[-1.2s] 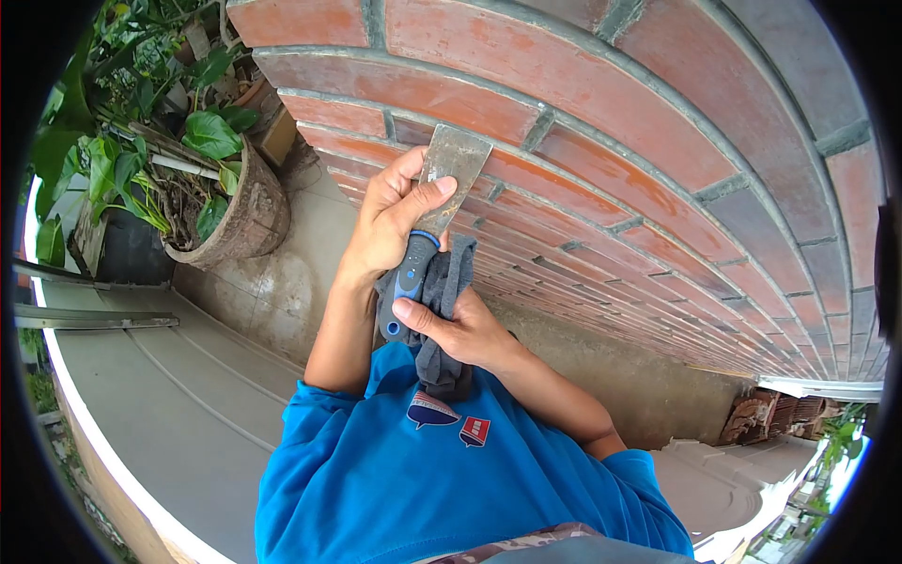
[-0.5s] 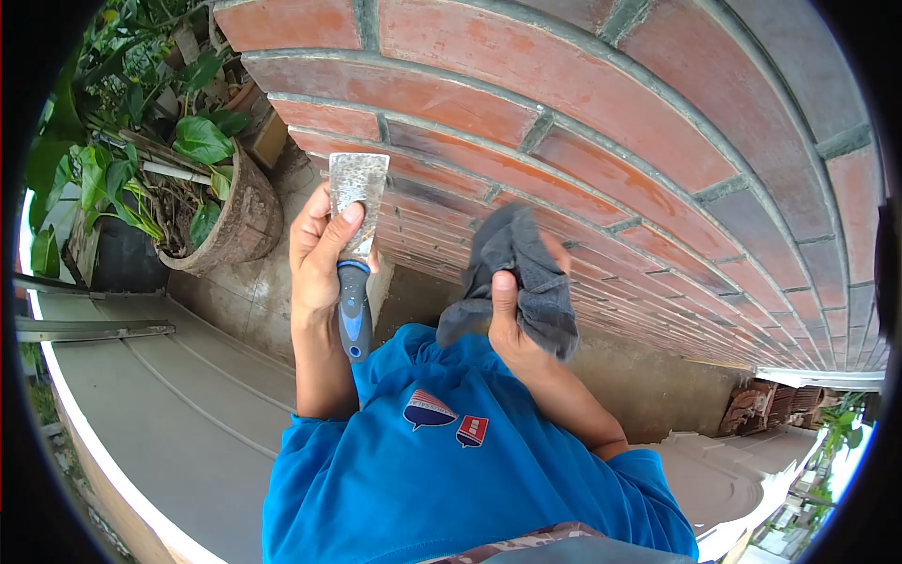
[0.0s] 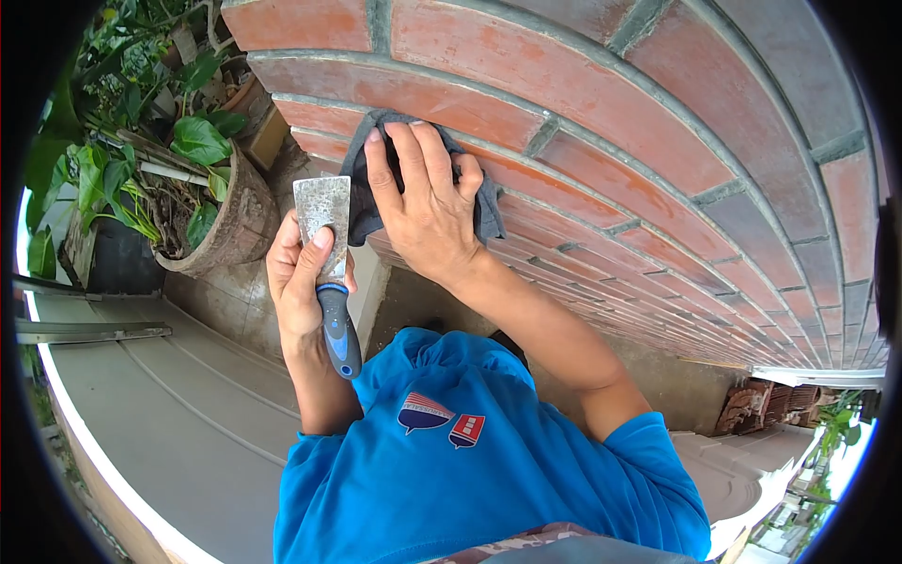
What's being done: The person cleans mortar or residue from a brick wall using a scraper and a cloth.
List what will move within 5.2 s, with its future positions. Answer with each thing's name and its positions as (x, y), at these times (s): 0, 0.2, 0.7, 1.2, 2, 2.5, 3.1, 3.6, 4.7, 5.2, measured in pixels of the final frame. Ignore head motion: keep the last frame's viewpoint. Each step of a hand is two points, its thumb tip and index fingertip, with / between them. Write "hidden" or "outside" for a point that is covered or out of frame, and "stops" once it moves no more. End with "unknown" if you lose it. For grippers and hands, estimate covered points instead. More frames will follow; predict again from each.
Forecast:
metal scraper with blue and black handle: (330, 279) (323, 278) (301, 274) (298, 305) (275, 275) (312, 288) (301, 255) (280, 301) (584, 300) (589, 311)
dark gray cloth: (419, 176) (450, 185) (493, 209) (340, 151) (655, 278) (464, 208) (697, 310) (433, 208) (706, 321) (737, 355)
left hand: (321, 227)/(331, 211) (315, 228)/(325, 214) (284, 227)/(294, 208) (275, 261)/(284, 236) (230, 242)/(237, 223) (266, 255)/(270, 233) (254, 224)/(258, 201) (232, 278)/(231, 258) (591, 292)/(583, 231) (597, 299)/(599, 253)
right hand: (393, 188)/(386, 143) (428, 193)/(418, 151) (480, 208)/(473, 179) (306, 157)/(284, 119) (601, 268)/(629, 250) (440, 206)/(430, 169) (684, 286)/(698, 270) (415, 208)/(390, 178) (689, 290)/(693, 291) (751, 328)/(745, 318)

